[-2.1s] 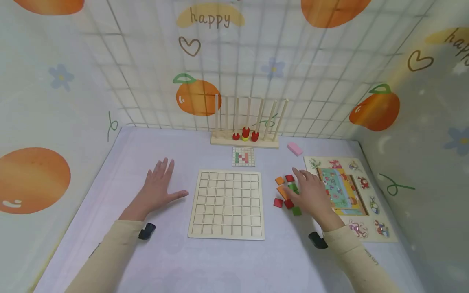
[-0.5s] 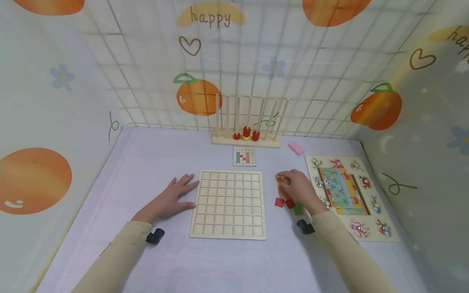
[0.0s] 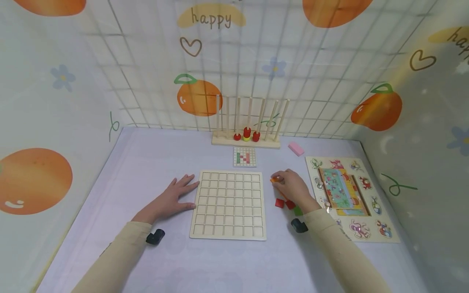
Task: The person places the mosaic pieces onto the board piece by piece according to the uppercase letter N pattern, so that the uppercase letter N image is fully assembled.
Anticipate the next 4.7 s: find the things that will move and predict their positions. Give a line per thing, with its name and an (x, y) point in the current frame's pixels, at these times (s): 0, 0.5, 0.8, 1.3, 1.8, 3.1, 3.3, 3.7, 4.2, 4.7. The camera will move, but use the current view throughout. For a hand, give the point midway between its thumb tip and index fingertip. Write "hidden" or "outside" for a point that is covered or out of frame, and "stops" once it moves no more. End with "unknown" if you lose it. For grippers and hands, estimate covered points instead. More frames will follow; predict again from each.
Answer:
orange square mosaic tile: (276, 179) (274, 181) (273, 182) (274, 182) (272, 183) (258, 187) (254, 187) (246, 190) (239, 192) (239, 193)
right hand: (271, 181) (271, 183) (272, 183) (273, 182) (271, 181) (255, 185) (251, 186) (243, 188) (238, 191) (237, 192)

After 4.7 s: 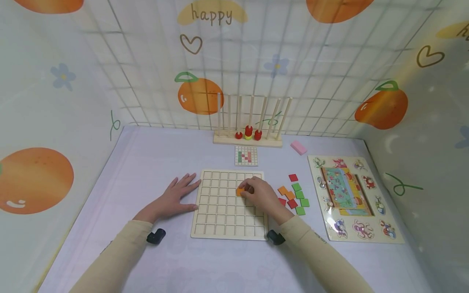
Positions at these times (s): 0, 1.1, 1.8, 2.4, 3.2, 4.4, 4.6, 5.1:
right hand: (238, 191) (244, 192) (270, 193) (282, 190) (278, 190) (276, 190) stops

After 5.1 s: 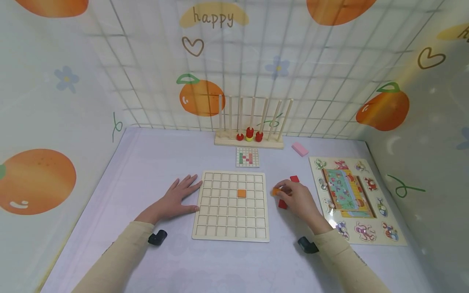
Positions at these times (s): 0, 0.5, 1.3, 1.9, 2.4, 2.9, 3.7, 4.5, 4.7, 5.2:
orange square mosaic tile: (276, 191) (266, 196) (244, 201) stops
right hand: (274, 191) (264, 195) (242, 201) (239, 202) (239, 202) (247, 201) (270, 197) (286, 197) stops

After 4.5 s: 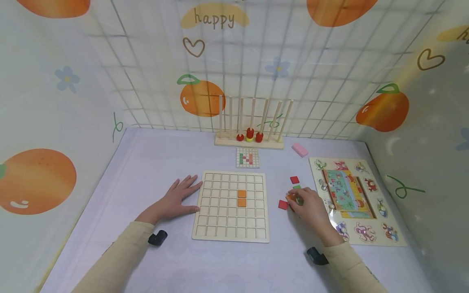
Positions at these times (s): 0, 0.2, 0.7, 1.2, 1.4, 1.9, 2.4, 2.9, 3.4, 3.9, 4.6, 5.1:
orange square mosaic tile: (291, 198) (290, 198) (288, 197) (287, 198) (286, 198) (286, 198) (286, 197) (283, 198) (277, 200) (262, 206) (244, 212) (241, 212)
right hand: (286, 197) (286, 197) (284, 196) (284, 197) (284, 197) (283, 196) (283, 197) (281, 196) (275, 199) (261, 205) (241, 211) (239, 211)

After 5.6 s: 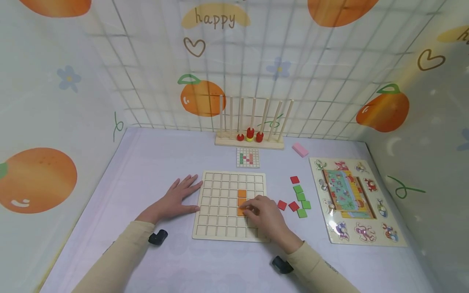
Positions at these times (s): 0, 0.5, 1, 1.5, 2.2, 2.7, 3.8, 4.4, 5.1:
red square mosaic tile: (282, 205) (282, 205) (282, 205) (281, 205) (280, 206) (279, 206) (267, 210) (249, 216) (241, 221)
right hand: (240, 210) (250, 208) (268, 205) (279, 205) (279, 205) (277, 205) (264, 209) (247, 217) (240, 221)

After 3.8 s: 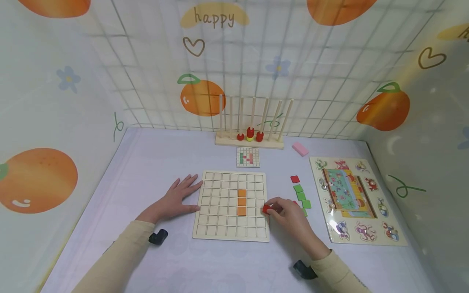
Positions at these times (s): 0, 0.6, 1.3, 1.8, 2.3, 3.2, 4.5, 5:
red square mosaic tile: (267, 209) (249, 216) (241, 221) stops
right hand: (264, 209) (247, 216) (240, 221) (242, 219) (252, 216) (283, 206) (289, 204) (287, 203)

